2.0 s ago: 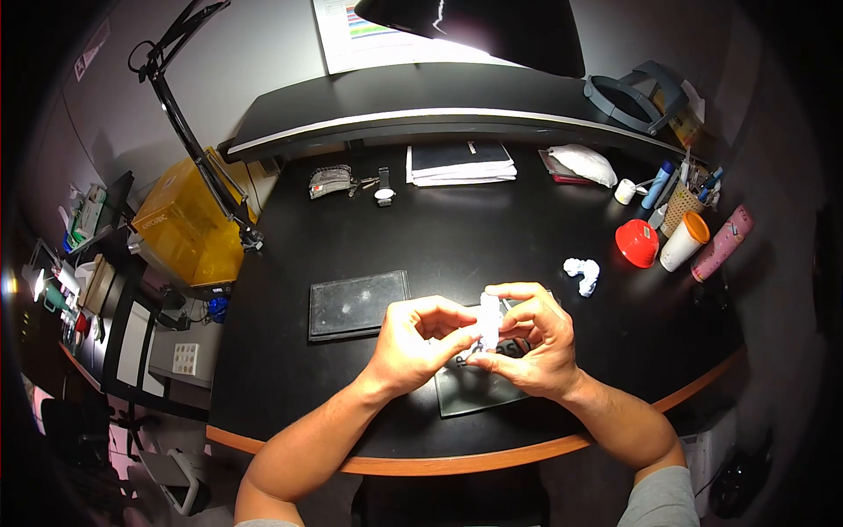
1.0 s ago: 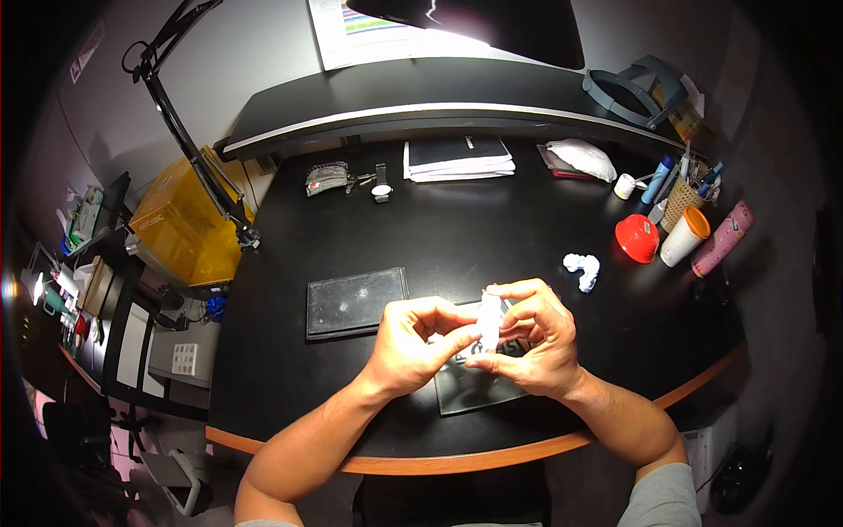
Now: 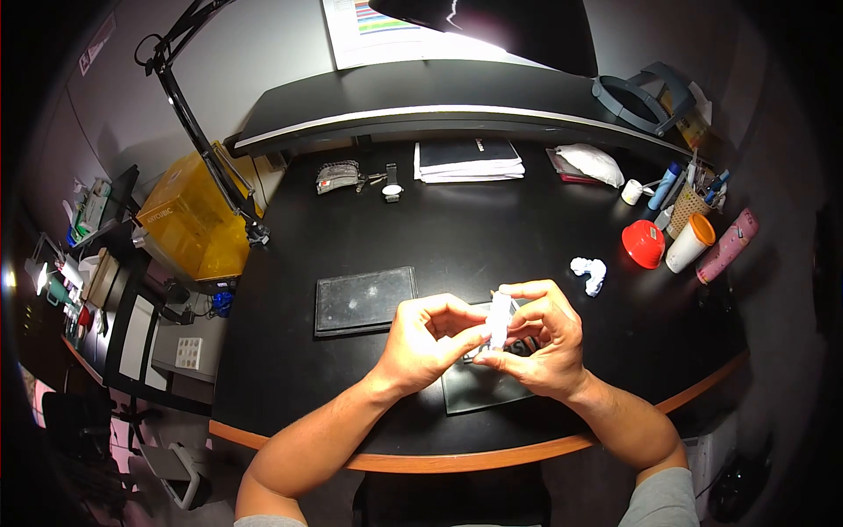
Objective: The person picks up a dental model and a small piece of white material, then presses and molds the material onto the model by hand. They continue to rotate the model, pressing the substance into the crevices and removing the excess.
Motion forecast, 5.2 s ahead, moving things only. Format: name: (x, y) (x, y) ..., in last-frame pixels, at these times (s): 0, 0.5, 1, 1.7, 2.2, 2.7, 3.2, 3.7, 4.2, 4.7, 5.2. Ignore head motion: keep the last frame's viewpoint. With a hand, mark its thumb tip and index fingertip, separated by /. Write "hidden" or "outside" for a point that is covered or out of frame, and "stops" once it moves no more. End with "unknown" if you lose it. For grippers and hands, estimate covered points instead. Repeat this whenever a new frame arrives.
left hand: (486, 335)/(487, 319) (484, 334)/(488, 318) (485, 333)/(488, 313) (488, 335)/(487, 321) (487, 334)/(485, 316) (487, 336)/(489, 324) (485, 332)/(487, 322) (489, 337)/(493, 324) (485, 331)/(482, 304) (492, 339)/(488, 294) (494, 340)/(495, 309)
right hand: (480, 359)/(506, 324) (481, 355)/(505, 324) (482, 355)/(506, 325) (480, 357)/(506, 326) (480, 358)/(506, 329) (479, 363)/(507, 329) (481, 363)/(509, 327) (481, 360)/(511, 326) (516, 311)/(510, 307) (531, 286)/(474, 312) (532, 288)/(477, 314)

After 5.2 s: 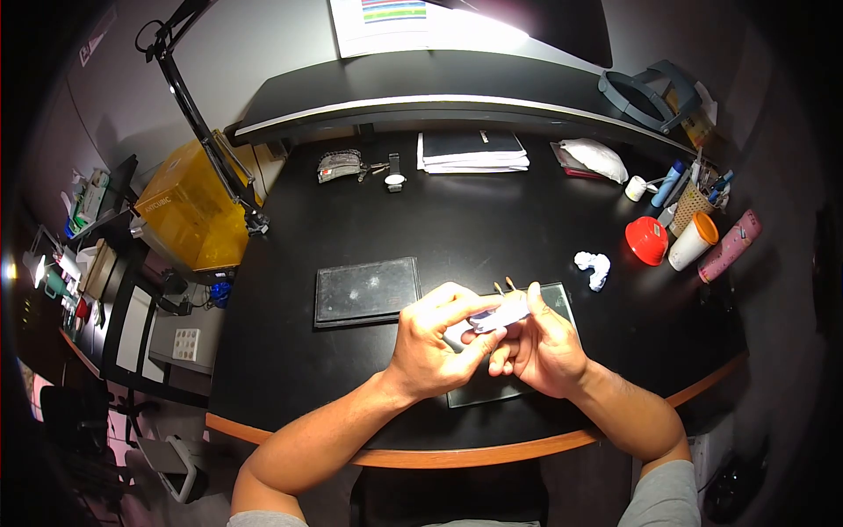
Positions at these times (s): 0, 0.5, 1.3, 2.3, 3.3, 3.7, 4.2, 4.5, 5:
white dental model: (499, 314) (500, 313) (496, 309) (477, 291) (503, 323) stops
glass slab with black lettering: (504, 344) (504, 344) (504, 344) (507, 321) (507, 302) stops
left hand: (499, 333)/(501, 301) (501, 332)/(502, 300) (494, 321)/(489, 289) (474, 300)/(466, 269) (498, 333)/(495, 307) (498, 335)/(494, 310) (499, 337)/(496, 306) stops
right hand: (538, 280)/(482, 306) (543, 283)/(487, 309) (511, 313)/(510, 293) (523, 378)/(507, 265) (515, 318)/(518, 315) (513, 324)/(513, 322) (513, 322)/(513, 318) stops

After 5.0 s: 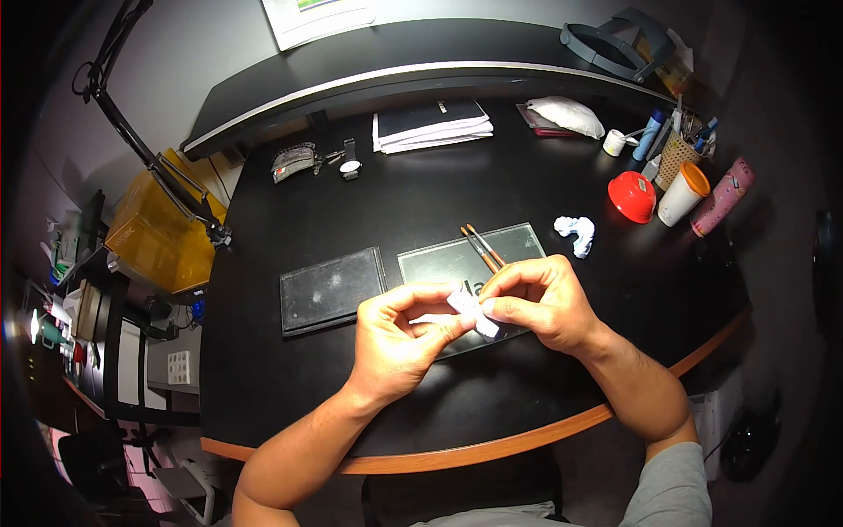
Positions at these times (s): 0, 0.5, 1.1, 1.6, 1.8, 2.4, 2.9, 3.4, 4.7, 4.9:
left hand: (467, 323)/(459, 291) (469, 327)/(461, 292) (470, 328)/(462, 292) (472, 336)/(468, 298) (472, 337)/(468, 298) (474, 334)/(467, 301) (478, 342)/(473, 312) (482, 346)/(476, 312) (464, 313)/(465, 299) (464, 314)/(464, 302)
right hand: (488, 308)/(482, 301) (489, 310)/(484, 302) (486, 313)/(488, 307) (483, 326)/(488, 311) stops

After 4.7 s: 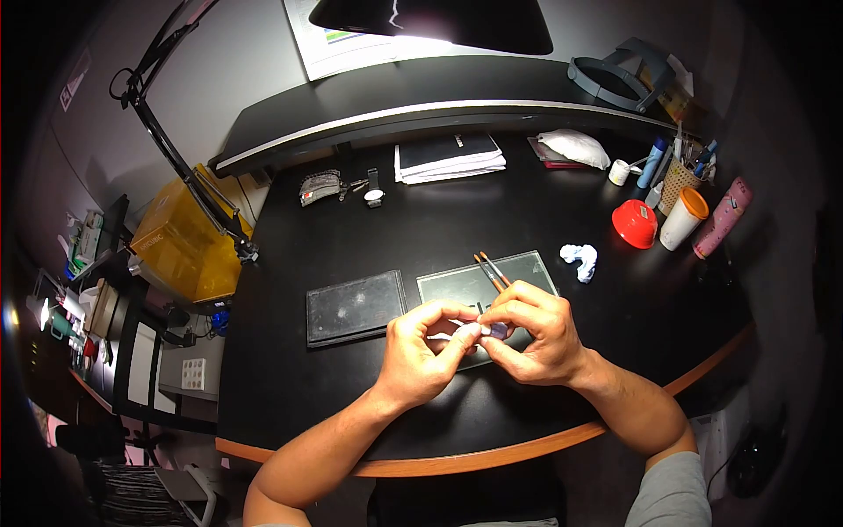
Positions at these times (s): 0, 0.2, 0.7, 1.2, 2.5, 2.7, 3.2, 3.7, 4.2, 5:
left hand: (475, 328)/(477, 316) (476, 329)/(476, 319) (476, 331)/(475, 323) (476, 332)/(475, 325) (483, 339)/(473, 318) (482, 338)/(474, 319) (479, 336)/(473, 318) (479, 338)/(470, 310) (479, 335)/(468, 308) (475, 333)/(463, 305)
right hand: (488, 340)/(485, 321) (490, 338)/(485, 320) (489, 338)/(486, 319) (491, 340)/(486, 321) (496, 332)/(486, 312) (496, 333)/(485, 314) (493, 335)/(483, 313) (494, 330)/(483, 302) (496, 330)/(484, 302) (495, 325)/(487, 289)

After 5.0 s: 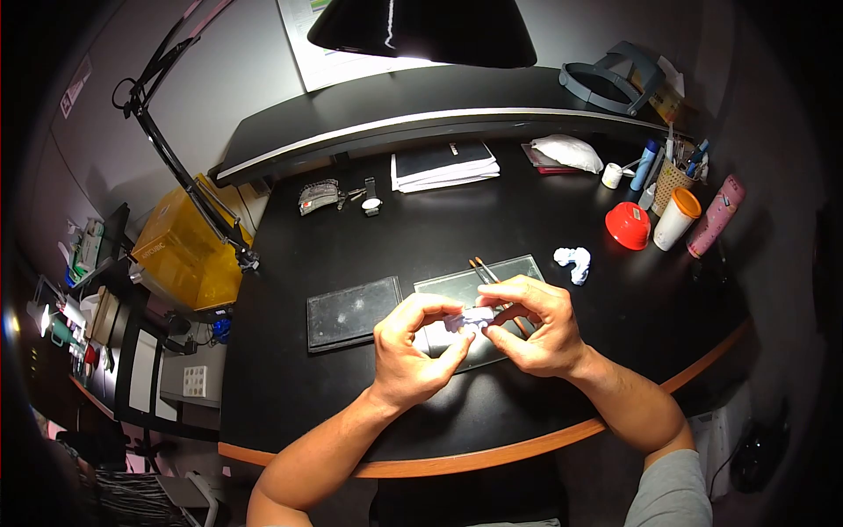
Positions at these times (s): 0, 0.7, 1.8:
right hand: (490, 326)/(481, 291) (483, 316)/(483, 312) (480, 327)/(480, 316)

